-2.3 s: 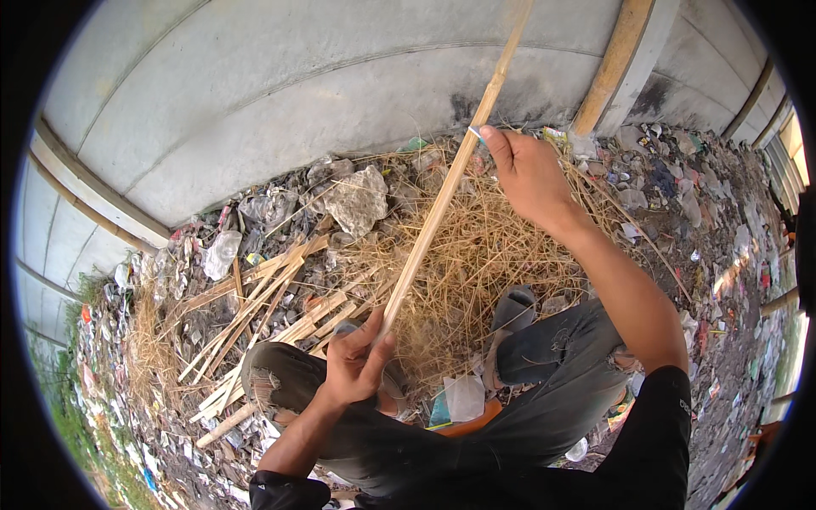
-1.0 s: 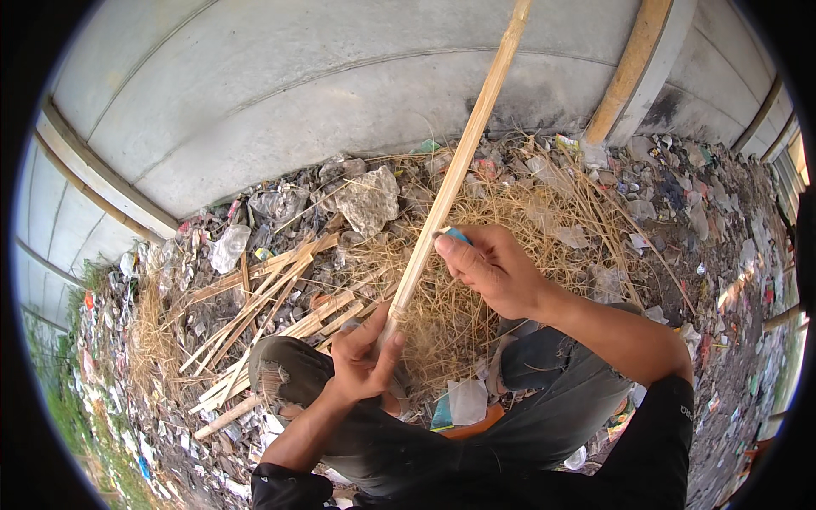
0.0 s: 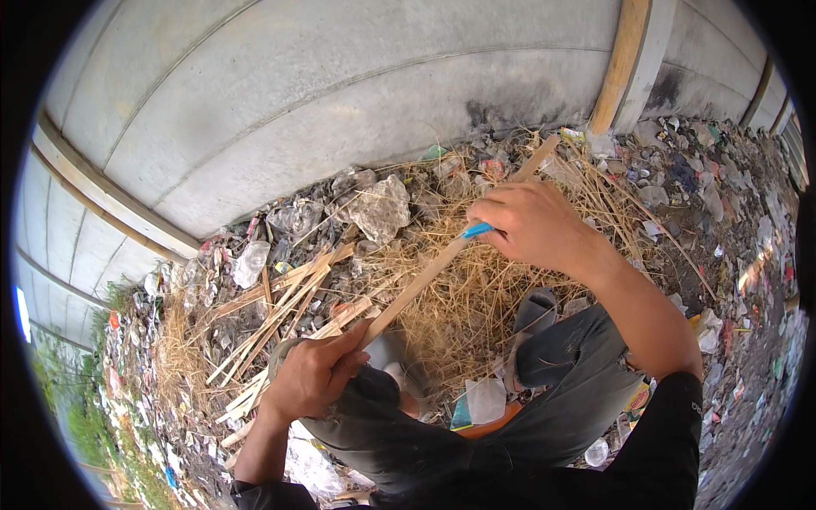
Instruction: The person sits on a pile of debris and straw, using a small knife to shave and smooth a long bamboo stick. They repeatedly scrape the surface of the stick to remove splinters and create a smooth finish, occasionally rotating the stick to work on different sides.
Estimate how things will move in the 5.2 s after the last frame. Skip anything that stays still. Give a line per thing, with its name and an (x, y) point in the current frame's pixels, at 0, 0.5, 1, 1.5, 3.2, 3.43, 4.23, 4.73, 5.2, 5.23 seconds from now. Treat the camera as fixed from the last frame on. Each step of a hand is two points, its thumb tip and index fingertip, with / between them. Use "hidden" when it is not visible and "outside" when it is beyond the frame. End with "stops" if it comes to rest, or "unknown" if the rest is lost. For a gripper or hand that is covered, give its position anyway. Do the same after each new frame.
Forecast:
long bamboo stick: (427, 274) (405, 261) (412, 250) (410, 267) (409, 267) (412, 282) (424, 283) stops
blue utility knife: (479, 229) (441, 278) (431, 264) (418, 321) (428, 321) (442, 247) (432, 315) (471, 198) (465, 216) (451, 251)
left hand: (367, 357)/(364, 318) (393, 327)/(395, 293) (405, 313)/(408, 288) (398, 328)/(404, 299) (396, 342)/(398, 307) (400, 352)/(402, 319) (406, 366)/(408, 336) (398, 380)/(396, 351) stops
right hand: (486, 229)/(485, 216) (433, 294)/(460, 277) (425, 265)/(458, 261) (413, 330)/(445, 312) (422, 322)/(457, 306) (432, 265)/(464, 257) (426, 323)/(459, 313) (445, 222)/(477, 229) (451, 236)/(480, 235) (445, 256)/(476, 250)

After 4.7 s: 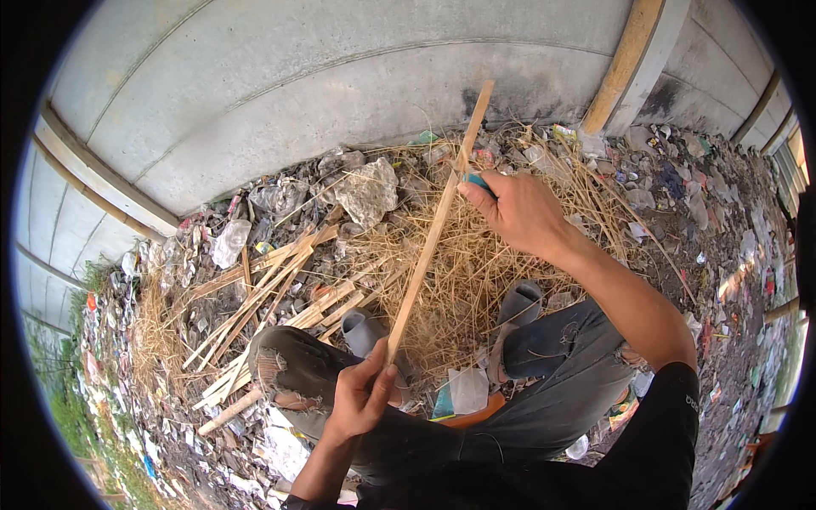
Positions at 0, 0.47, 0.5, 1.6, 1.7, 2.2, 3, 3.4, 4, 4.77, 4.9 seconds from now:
long bamboo stick: (420, 274) (422, 271) (420, 270) (440, 269) (446, 269) (429, 253) (417, 264) (423, 272) (409, 260) (418, 255) (416, 253)
blue utility knife: (478, 182) (470, 200) (454, 235) (506, 189) (516, 183) (438, 296) (501, 195) (474, 204) (460, 226) (432, 271) (431, 264)
left hand: (390, 368)/(388, 337) (389, 371)/(389, 340) (391, 369)/(390, 338) (407, 353)/(411, 328) (413, 350)/(417, 322) (409, 340)/(398, 312) (391, 356)/(382, 327) (398, 366)/(388, 339) (388, 352)/(377, 322) (395, 333)/(411, 317) (393, 331)/(409, 316)
right hand: (451, 204)/(480, 214) (456, 219)/(483, 221) (449, 239)/(478, 236) (470, 201)/(468, 218) (480, 188)/(482, 211) (432, 311)/(461, 294) (487, 209)/(507, 216) (463, 216)/(479, 220) (449, 239)/(475, 244) (422, 297)/(451, 276) (423, 285)/(449, 267)

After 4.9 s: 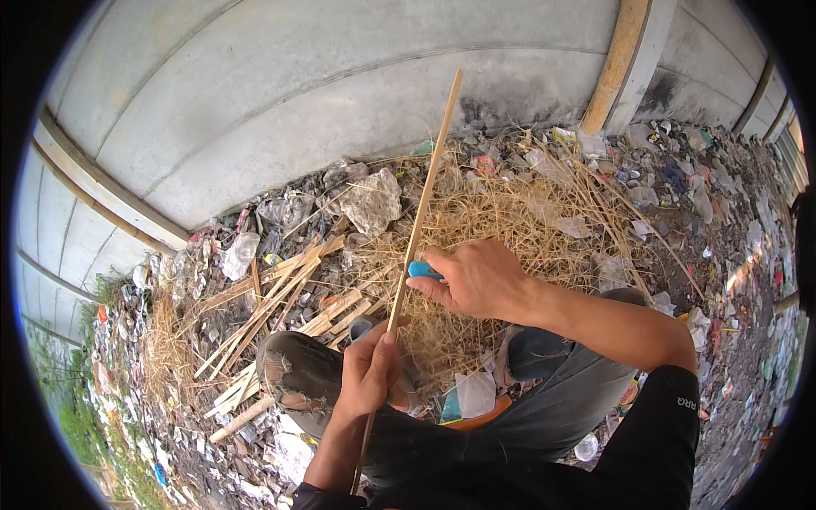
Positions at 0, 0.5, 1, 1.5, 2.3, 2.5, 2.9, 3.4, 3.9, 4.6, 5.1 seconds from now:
long bamboo stick: (408, 261) (423, 272) (410, 280) (405, 276) (417, 264) (416, 274) (412, 268) (431, 280) (424, 272) (408, 282) (411, 281)
blue utility knife: (422, 270) (418, 311) (445, 219) (433, 273) (417, 296) (454, 205) (422, 287) (494, 139) (436, 284) (456, 210) (487, 142)
left hand: (389, 336)/(405, 322) (397, 347)/(411, 334) (386, 354)/(402, 339) (384, 357)/(398, 344) (392, 348)/(402, 332) (386, 367)/(397, 349) (387, 352)/(396, 333) (387, 383)/(396, 364) (393, 372)/(402, 354) (376, 383)/(386, 364) (372, 389)/(381, 369)
right hand: (414, 290)/(441, 272) (413, 324)/(444, 306) (433, 232)/(462, 233) (425, 289)/(459, 279) (418, 286)/(450, 272) (440, 220)/(464, 218) (415, 304)/(445, 283) (465, 173)/(486, 183) (430, 300)/(458, 283) (436, 231)/(468, 226) (483, 141)/(507, 159)

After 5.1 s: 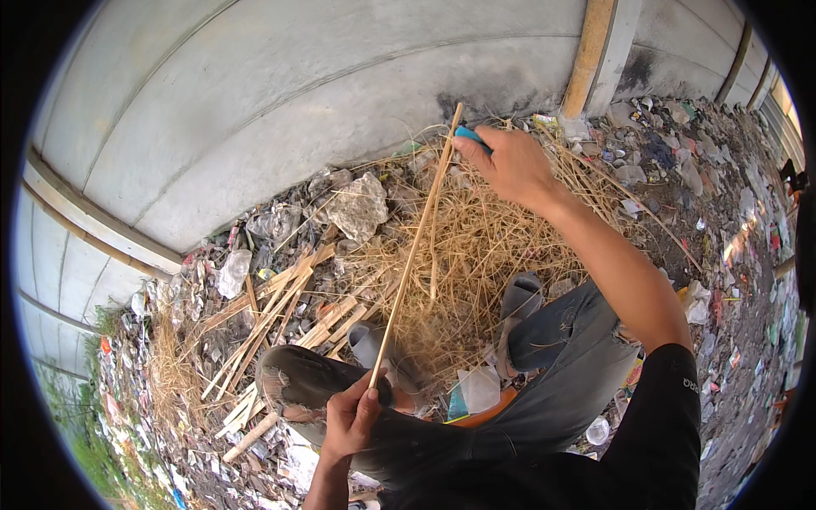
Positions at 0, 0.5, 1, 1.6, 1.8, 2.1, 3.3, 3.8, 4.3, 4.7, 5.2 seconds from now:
long bamboo stick: (404, 280) (424, 276) (421, 276) (393, 271) (420, 280) (417, 279) (401, 270) (406, 275) (423, 278) (418, 275) (431, 251)
blue utility knife: (469, 135) (530, 142) (462, 207) (420, 254) (494, 116) (485, 132) (439, 215) (534, 114) (511, 128) (485, 146) (436, 268)
left hand: (374, 392)/(381, 371) (376, 401)/(386, 381) (388, 382)/(393, 360) (381, 356)/(379, 333) (388, 385)/(385, 360) (374, 403)/(380, 380) (384, 365)/(375, 342) (371, 397)/(370, 374) (378, 398)/(373, 372) (383, 387)/(378, 361) (403, 363)/(398, 334)
right hand: (464, 135)/(491, 151) (501, 130)/(500, 161) (428, 226)/(445, 239) (414, 268)/(442, 255) (496, 110)/(511, 141) (557, 101)/(561, 135) (430, 225)/(462, 235) (530, 113)/(523, 132) (510, 131)/(523, 161) (481, 149)/(497, 173) (432, 270)/(463, 279)

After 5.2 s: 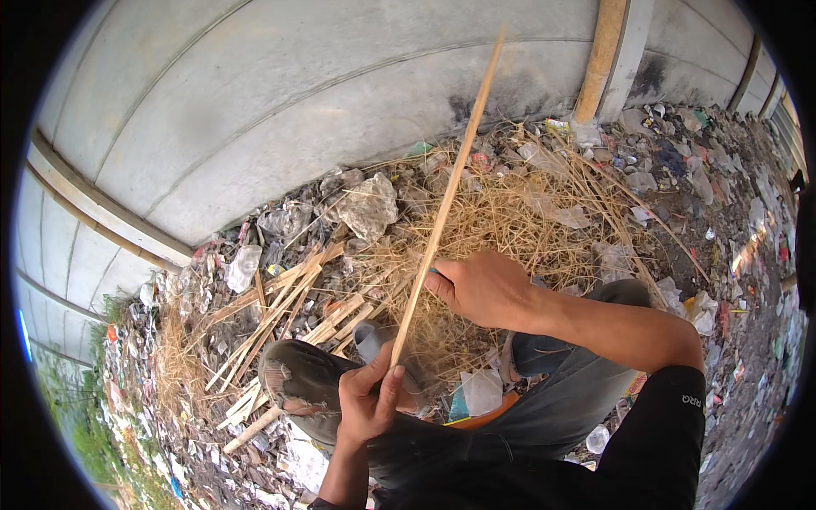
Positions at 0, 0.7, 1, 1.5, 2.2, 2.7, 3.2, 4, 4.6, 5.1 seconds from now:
long bamboo stick: (428, 255) (430, 271) (466, 284) (474, 292) (451, 289) (460, 291) stops
blue utility knife: (433, 272) (494, 175) (529, 158) (505, 227) (469, 244) (478, 259) (474, 273) (485, 298) (493, 309) (488, 313)
left hand: (398, 365)/(395, 336) (422, 292)/(435, 263) (442, 362)/(451, 324) (441, 373)/(451, 345) (424, 372)/(435, 344) (428, 367)/(446, 345) stops
right hand: (428, 273)/(461, 283) (467, 180)/(478, 193) (499, 157)/(498, 175) (504, 228)/(524, 238) (474, 236)/(493, 257) (477, 256)/(509, 281) (474, 276)/(493, 290) (470, 285)/(501, 308) (470, 290)/(504, 312) (468, 297)/(498, 319)

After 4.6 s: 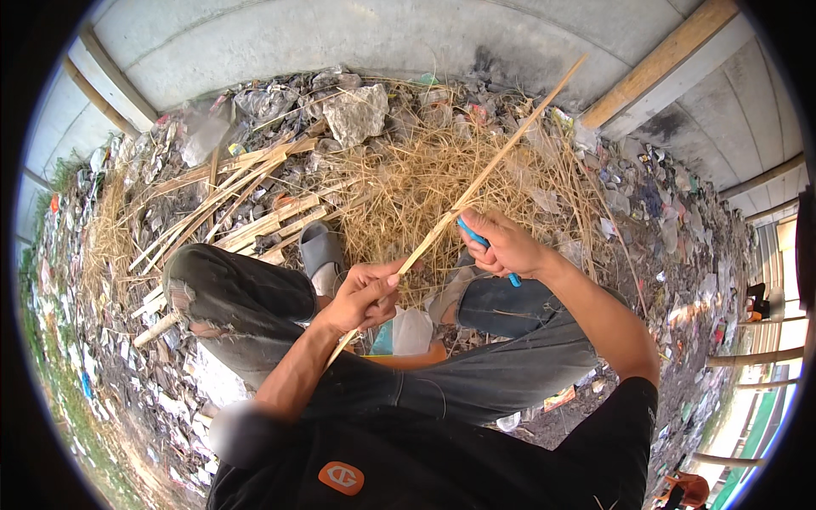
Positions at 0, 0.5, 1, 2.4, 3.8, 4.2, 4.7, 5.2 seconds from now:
long bamboo stick: (449, 217) (446, 215) (447, 218) (443, 215) (427, 207) (446, 208) (461, 221) (409, 211)
blue utility knife: (478, 238) (471, 241) (470, 243) (451, 228) (433, 234) (521, 146) (587, 116) (426, 234)
left hand: (394, 276)/(420, 264) (393, 275)/(419, 263) (395, 275)/(420, 262) (396, 271)/(418, 258) (391, 257)/(408, 238) (395, 274)/(411, 252) (389, 297)/(404, 271) (381, 269)/(391, 244)
right hand: (464, 210)/(487, 247) (458, 216)/(477, 252) (459, 219)/(479, 257) (441, 232)/(454, 251) (430, 243)/(453, 240) (504, 154)/(516, 175) (570, 120)/(568, 146) (419, 244)/(444, 244)

